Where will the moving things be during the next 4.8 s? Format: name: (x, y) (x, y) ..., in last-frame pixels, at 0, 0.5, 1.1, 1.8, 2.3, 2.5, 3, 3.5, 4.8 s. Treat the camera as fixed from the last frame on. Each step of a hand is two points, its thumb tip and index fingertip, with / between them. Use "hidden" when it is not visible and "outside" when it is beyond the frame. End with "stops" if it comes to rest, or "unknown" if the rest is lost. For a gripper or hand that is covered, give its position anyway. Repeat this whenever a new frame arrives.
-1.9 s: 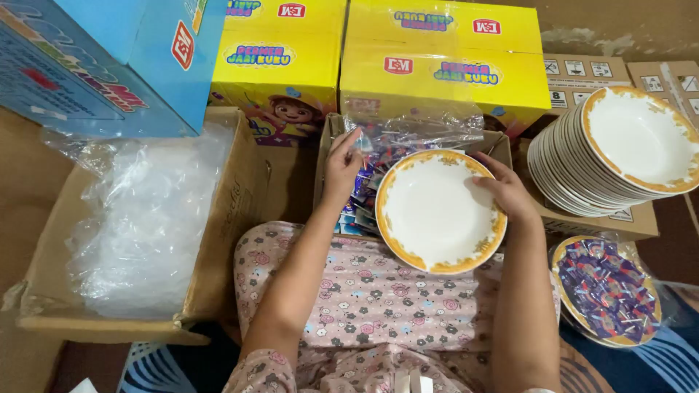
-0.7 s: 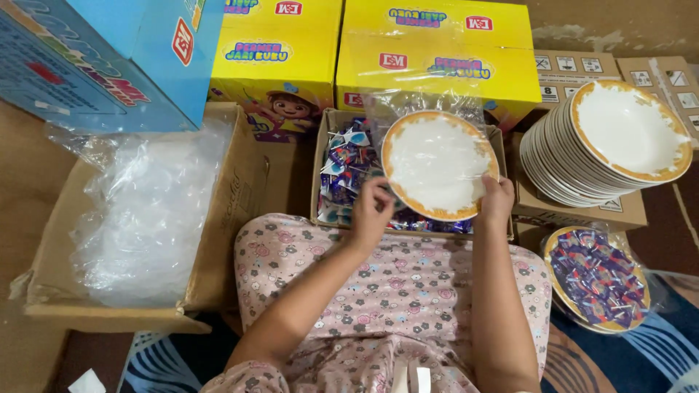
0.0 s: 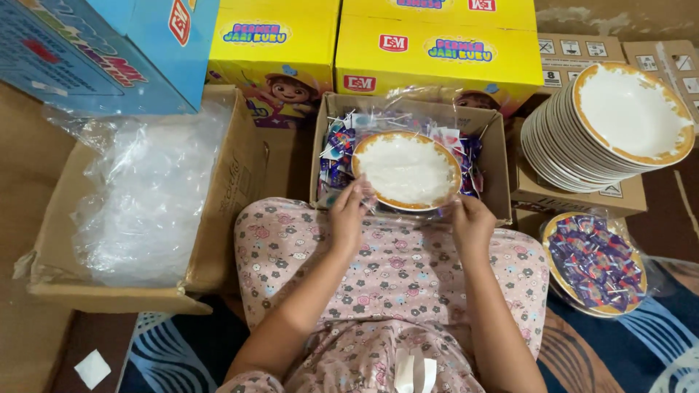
white bowl with gold rim: (406, 170) (405, 171) (407, 173) (408, 177) (407, 172) (408, 172) (410, 186) (412, 172) (405, 186)
clear plastic bag: (408, 158) (406, 177) (406, 181) (408, 188) (407, 185) (407, 185) (410, 198) (410, 185) (404, 193)
left hand: (357, 191)/(361, 176) (352, 187)/(361, 196) (367, 205)/(344, 178) (358, 193)/(361, 181) (366, 213)/(362, 194) (370, 204)/(372, 199) (355, 188)/(358, 183) (365, 209)/(362, 203) (359, 207)/(359, 205)
right hand: (449, 201)/(446, 199) (460, 207)/(459, 203) (444, 214)/(462, 201) (461, 202)/(458, 205) (446, 218)/(463, 201) (434, 220)/(446, 205) (469, 201)/(466, 199) (455, 220)/(464, 210) (453, 218)/(466, 202)

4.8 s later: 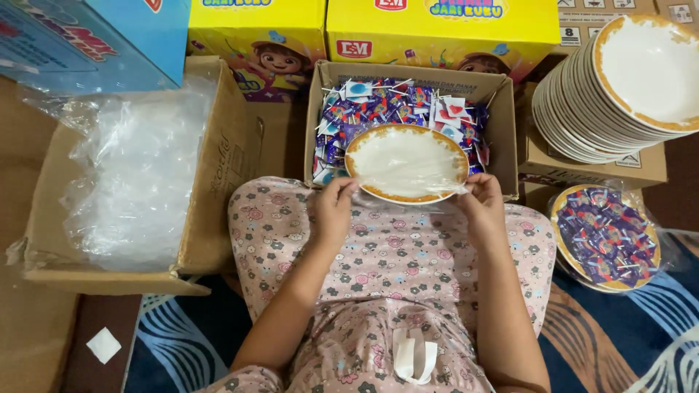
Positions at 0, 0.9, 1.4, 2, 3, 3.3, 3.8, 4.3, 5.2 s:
white bowl with gold rim: (406, 163) (404, 162) (407, 152) (414, 135) (427, 15) stops
clear plastic bag: (406, 169) (405, 167) (410, 159) (416, 145) (429, 24) stops
purple-wrapped red lollipop: hidden hidden hidden hidden hidden hidden hidden (450, 119) (425, 120)
left hand: (356, 186)/(356, 185) (385, 190)/(370, 164) (399, 161)/(398, 143) (370, 142)/(377, 125) (395, 23)/outside (388, 129)/(397, 124) (367, 121)/(372, 114) (381, 139)/(383, 129) (371, 153)/(377, 149)
right hand: (458, 196)/(472, 179) (463, 189)/(467, 171) (454, 188)/(462, 177) (471, 166)/(468, 149) (504, 28)/(504, 22) (451, 125)/(449, 122) (426, 136)/(427, 129) (460, 114)/(462, 101) (439, 124)/(439, 115)

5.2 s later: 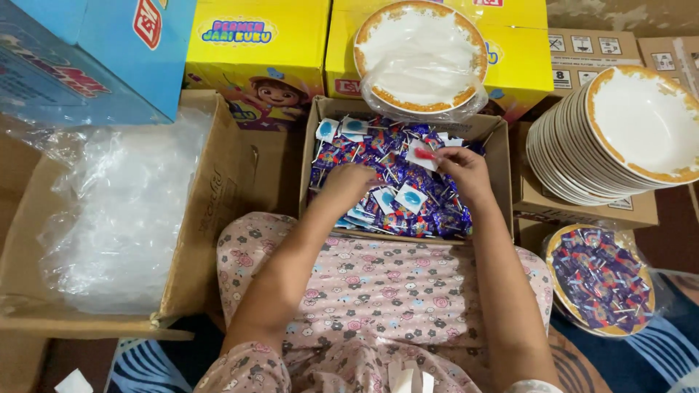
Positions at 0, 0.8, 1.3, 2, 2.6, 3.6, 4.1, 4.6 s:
purple-wrapped red lollipop: (423, 155) (425, 89) (427, 92) (431, 49) (428, 41) stops
purple-wrapped red lollipop: (377, 178) (399, 92) (396, 69) (393, 45) (394, 40) stops
left hand: (368, 186)/(375, 182) (399, 114)/(412, 109) (421, 108)/(431, 98) (418, 87)/(412, 81) (375, 139)/(384, 131) (402, 188)/(411, 162) (404, 179)/(411, 173) (406, 175)/(404, 162)
right hand: (437, 161)/(438, 152) (427, 110)/(423, 99) (433, 113)/(432, 107) (420, 89)/(421, 86) (433, 144)/(424, 144) (435, 172)/(434, 166) (442, 166)/(439, 161) (415, 176)/(415, 172)

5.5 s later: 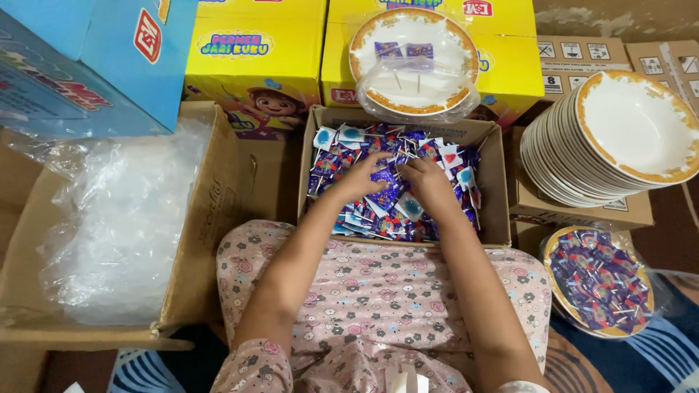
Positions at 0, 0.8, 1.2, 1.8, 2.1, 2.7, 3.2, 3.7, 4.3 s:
small bunch of purple lollipops: (386, 180) (424, 114) (412, 69) (419, 44) stops
left hand: (387, 188)/(391, 154) (362, 134)/(369, 132) (369, 141)/(374, 142) (382, 157)/(379, 150) (380, 166)/(383, 159) (389, 192)/(388, 189) (385, 172)/(387, 167) (373, 158)/(369, 144) (372, 162)/(368, 150)
right hand: (407, 173)/(398, 170) (446, 144)/(445, 143) (413, 86)/(428, 86) (399, 96)/(392, 78) (420, 155)/(422, 156) (412, 174)/(409, 171) (426, 165)/(429, 164) (408, 169)/(396, 157) (432, 156)/(436, 154)

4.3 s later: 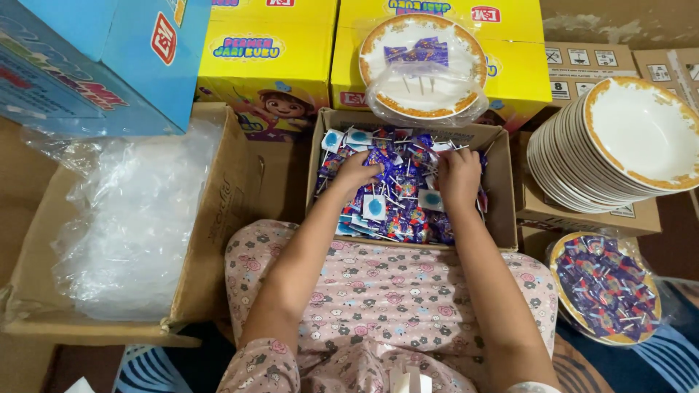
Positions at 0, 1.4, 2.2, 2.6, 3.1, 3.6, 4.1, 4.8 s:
small bunch of purple lollipops: (377, 162) (427, 85) (421, 47) (421, 47) (421, 47) (421, 47) (421, 47) hidden
purple-wrapped lollipop: hidden hidden hidden hidden hidden (438, 158) (413, 165) (423, 146)
purple-wrapped lollipop: hidden hidden hidden hidden hidden hidden (401, 166) (393, 154)
left hand: (380, 166)/(375, 154) (381, 143)/(387, 133) (371, 135)/(390, 136) (390, 165)/(394, 160) (392, 173)/(399, 169) (405, 165)/(413, 154) (407, 178)/(406, 155) (398, 152)/(388, 142)
right hand: (440, 161)/(444, 158) (441, 107)/(446, 116) (381, 83)/(396, 82) (465, 135)/(458, 135) (432, 189)/(446, 155) (443, 164)/(444, 152) (411, 178)/(427, 152) (436, 183)/(440, 181)

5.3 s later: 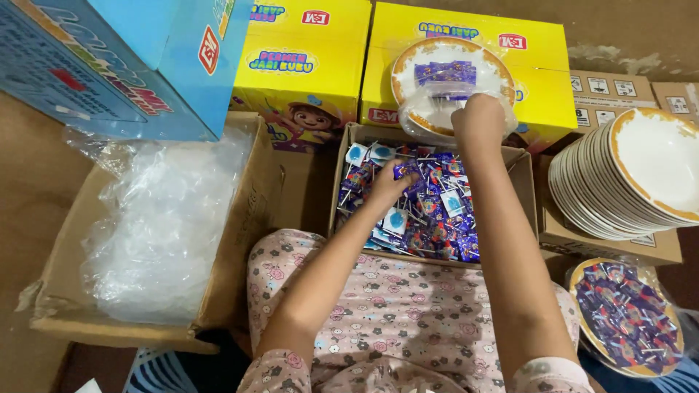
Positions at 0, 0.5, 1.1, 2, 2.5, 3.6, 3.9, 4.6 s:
purple-wrapped lollipop: (406, 172) (413, 169) (432, 152) (419, 68) (421, 74) stops
purple-wrapped lollipop: hidden hidden hidden hidden hidden hidden (457, 161) (475, 105)
left hand: (418, 174)/(406, 163) (408, 161)/(405, 157) (400, 150)/(407, 149) (395, 151)/(409, 153) (410, 178)/(414, 172) (403, 191)/(404, 191) (404, 190)/(399, 191) (423, 183)/(421, 177)
right hand: (464, 117)/(471, 120) (432, 194)/(433, 196) (443, 182)/(444, 184) (416, 101)/(421, 84) (484, 169)/(479, 163) (456, 193)/(459, 191) (468, 180)/(471, 176) (480, 118)/(481, 121)

